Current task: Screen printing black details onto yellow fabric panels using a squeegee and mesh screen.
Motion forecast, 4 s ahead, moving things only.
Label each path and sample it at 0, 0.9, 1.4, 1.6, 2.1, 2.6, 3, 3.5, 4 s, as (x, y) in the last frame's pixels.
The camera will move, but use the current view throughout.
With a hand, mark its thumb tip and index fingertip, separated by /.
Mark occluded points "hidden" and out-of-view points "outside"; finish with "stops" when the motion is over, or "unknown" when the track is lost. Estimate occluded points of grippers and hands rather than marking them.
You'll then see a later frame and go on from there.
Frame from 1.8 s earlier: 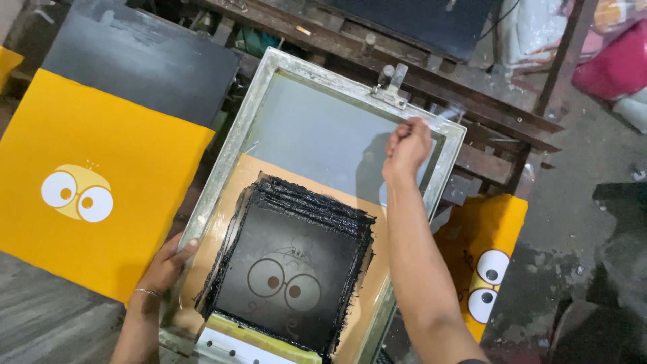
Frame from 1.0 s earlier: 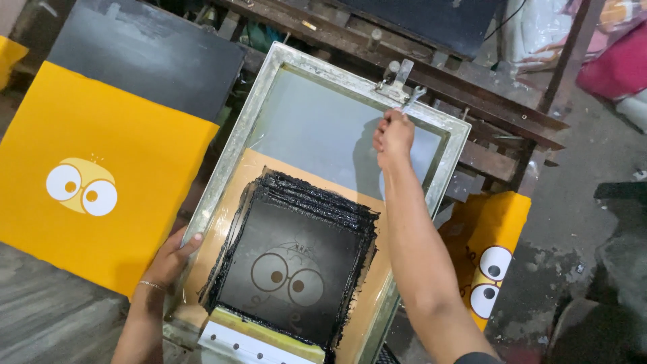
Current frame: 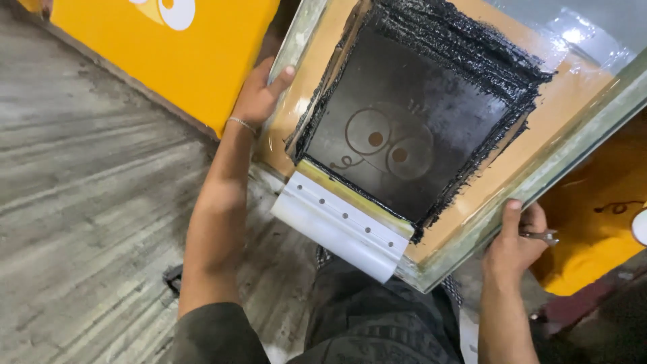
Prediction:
metal-framed mesh printing screen: (445, 61) (410, 125) (412, 123) (412, 126) (423, 107) (452, 56) (444, 67) (453, 63) (453, 63)
small silver wrench: (538, 237) hidden hidden hidden (553, 213) (571, 196) outside outside outside
left hand: (291, 68)/(292, 70) (299, 63)/(295, 76) (289, 70)/(285, 82) (292, 66)/(288, 80) (298, 63)/(304, 61) (304, 62)/(300, 67) (344, 19)/outside outside outside

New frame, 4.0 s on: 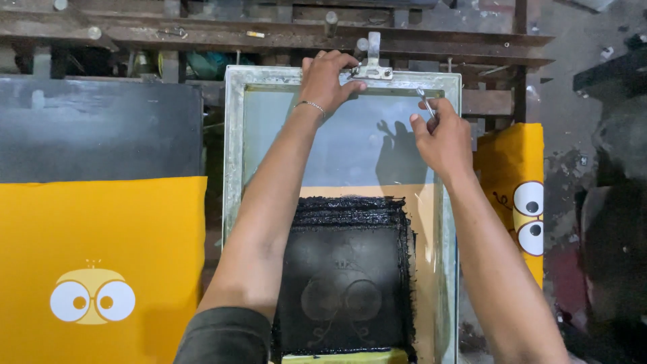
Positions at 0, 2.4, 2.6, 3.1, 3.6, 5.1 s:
small silver wrench: (429, 106) (400, 66) (404, 74) (407, 62) (400, 61) (358, 82)
left hand: (366, 86)/(357, 67) (354, 93)/(353, 70) stops
right hand: (418, 115)/(423, 109) (411, 61)/(412, 66) (404, 79)/(410, 86) (419, 68)/(416, 69) (407, 52)/(406, 56) (364, 87)/(366, 90)

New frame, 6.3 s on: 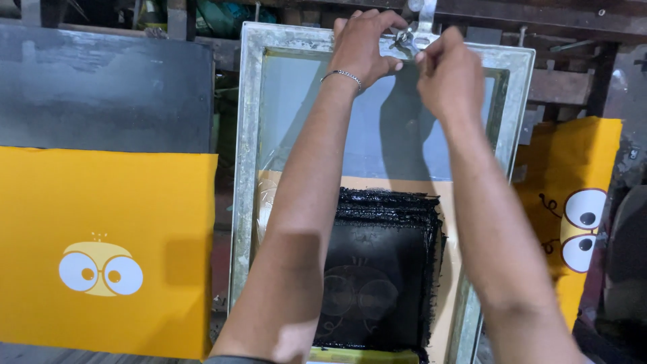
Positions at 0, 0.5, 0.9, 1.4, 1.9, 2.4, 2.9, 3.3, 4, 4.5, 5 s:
metal-framed mesh printing screen: (372, 200) (372, 200) (372, 200) (372, 200) (372, 200) (363, 216) (363, 230) (364, 238) (360, 249) (365, 257) (364, 256)
small silver wrench: (417, 50) (430, 38) (424, 35) (402, 58) (561, 272) (494, 318) (499, 324) (498, 321) hidden hidden hidden
left hand: (400, 67)/(404, 30) (401, 65)/(403, 28) (401, 66)/(404, 28) (390, 62)/(395, 32) (333, 138)/(324, 110) (235, 321)/(238, 323) (237, 317)/(236, 330) (244, 312)/(235, 293) (242, 310)/(244, 316) (244, 307)/(245, 309) (243, 306)/(244, 314)
right hand: (426, 54)/(431, 57) (440, 42)/(446, 41) (426, 35)/(433, 35) (403, 66)/(406, 58) (539, 274)/(519, 272) (484, 317)/(477, 332) (488, 319)/(499, 356) (486, 316)/(498, 350) (490, 323)/(490, 317) (484, 320)/(479, 296) (479, 317)/(476, 292)

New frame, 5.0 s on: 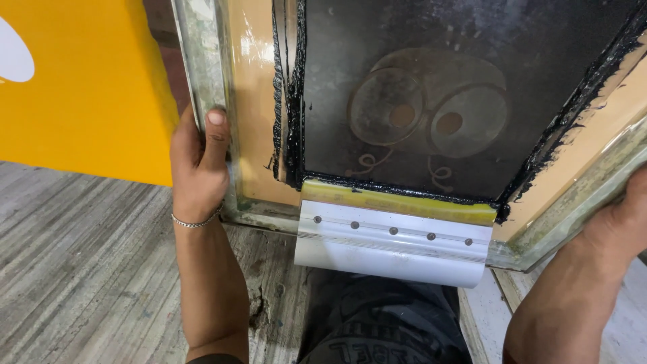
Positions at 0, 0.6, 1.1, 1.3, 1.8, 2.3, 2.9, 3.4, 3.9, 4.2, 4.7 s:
metal-framed mesh printing screen: (435, 56) (437, 54) (439, 55) (439, 56) outside outside outside stops
left hand: (215, 113)/(222, 130) (214, 111)/(228, 116) (213, 113)/(225, 126) (212, 112)/(223, 130) (207, 116)/(203, 91) unknown
right hand: (646, 166)/(633, 129) (644, 168)/(627, 143) outside/(642, 133) outside outside/(630, 186) outside/(631, 144) unknown

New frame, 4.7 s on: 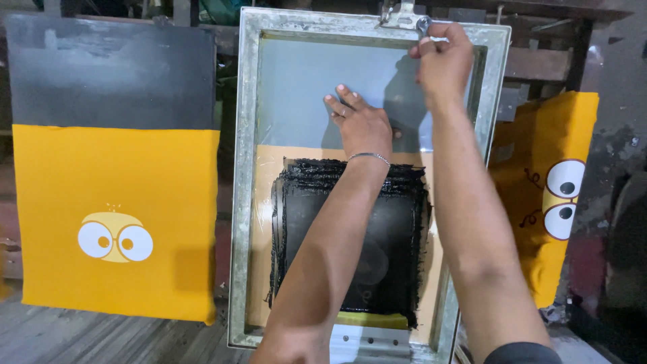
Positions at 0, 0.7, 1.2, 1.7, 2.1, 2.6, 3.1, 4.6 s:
metal-framed mesh printing screen: (359, 178) (359, 178) (359, 178) (359, 178) (359, 178) (359, 178) (359, 178) (352, 200)
small silver wrench: (423, 35) hidden hidden hidden hidden hidden hidden (501, 243)
left hand: (386, 126)/(356, 94) (388, 131)/(352, 98) (394, 133)/(352, 95) stops
right hand: (428, 37)/(428, 31) (490, 28)/(478, 31) (501, 48)/(480, 53) (469, 36)/(455, 36) (459, 31)/(453, 32) (456, 25)/(456, 31) (520, 213)/(513, 214) (485, 242)/(481, 239)

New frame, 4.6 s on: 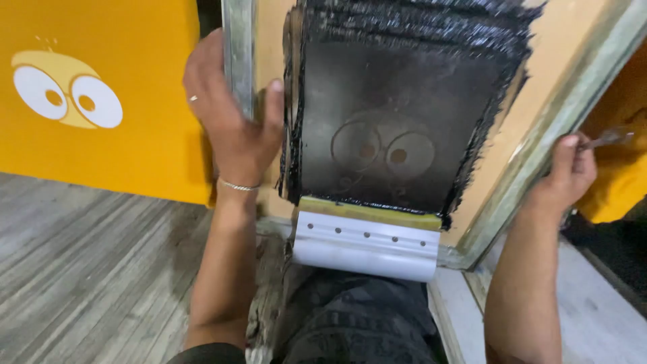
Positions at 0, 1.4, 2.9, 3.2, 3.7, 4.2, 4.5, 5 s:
metal-framed mesh printing screen: (404, 61) (425, 40) stops
small silver wrench: (605, 141) outside outside outside outside outside outside outside
left hand: (280, 78)/(231, 34) outside outside outside outside outside outside outside
right hand: (581, 138)/(569, 135) outside outside outside outside outside outside outside

